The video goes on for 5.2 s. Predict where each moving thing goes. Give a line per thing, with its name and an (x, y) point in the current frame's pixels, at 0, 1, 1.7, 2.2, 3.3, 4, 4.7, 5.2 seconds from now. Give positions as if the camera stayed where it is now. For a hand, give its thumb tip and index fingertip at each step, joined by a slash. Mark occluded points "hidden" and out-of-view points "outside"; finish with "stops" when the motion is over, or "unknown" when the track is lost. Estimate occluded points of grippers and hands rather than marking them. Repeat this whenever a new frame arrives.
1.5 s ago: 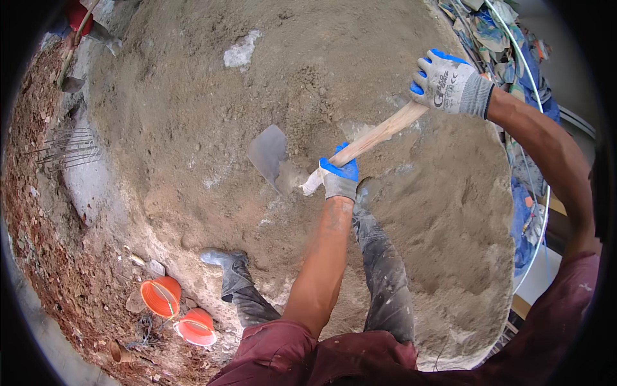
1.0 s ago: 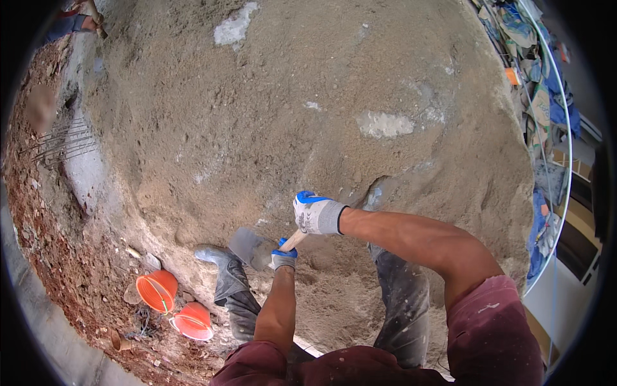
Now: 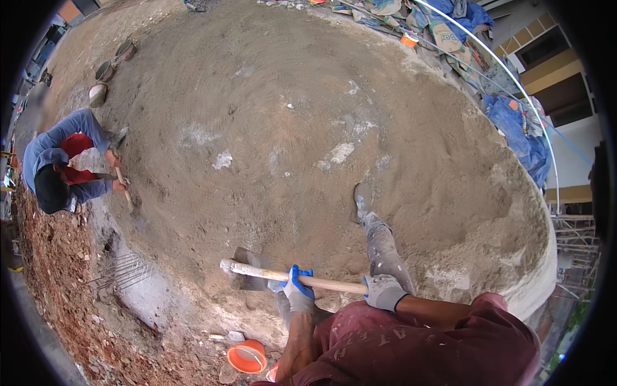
wooden-handled hoe: (284, 277) (437, 222) (396, 167) (357, 167) (360, 202) (315, 136) (255, 209) (300, 213)
left hand: (294, 267)/(293, 270) (416, 283)/(409, 266) (408, 192)/(406, 193) (354, 221)/(350, 218) (352, 233)/(350, 233) (313, 216)/(306, 210) (237, 281)/(234, 276) (319, 289)/(311, 290)
right hand: (366, 294)/(369, 282) (435, 200)/(435, 203) (389, 158)/(390, 161) (346, 161)/(348, 165) (350, 197)/(351, 200) (311, 130)/(313, 132) (247, 208)/(250, 212) (291, 219)/(293, 222)

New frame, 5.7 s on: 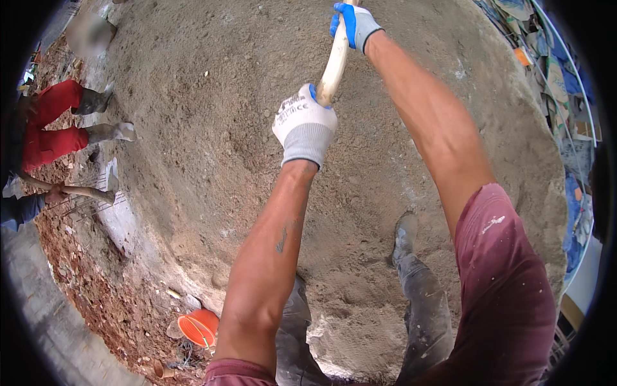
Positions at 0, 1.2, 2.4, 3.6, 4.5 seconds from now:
wooden-handled hoe: (342, 41) (319, 73) (409, 173) (424, 40) (302, 233)
left hand: (333, 118)/(322, 112) (315, 174)/(303, 166) (421, 288)/(404, 270) (415, 121)/(403, 113) (307, 333)/(293, 322)
right hand: (344, 8)/(344, 16) (309, 60)/(311, 77) (406, 192)/(404, 205) (415, 34)/(414, 47) (293, 245)/(297, 262)

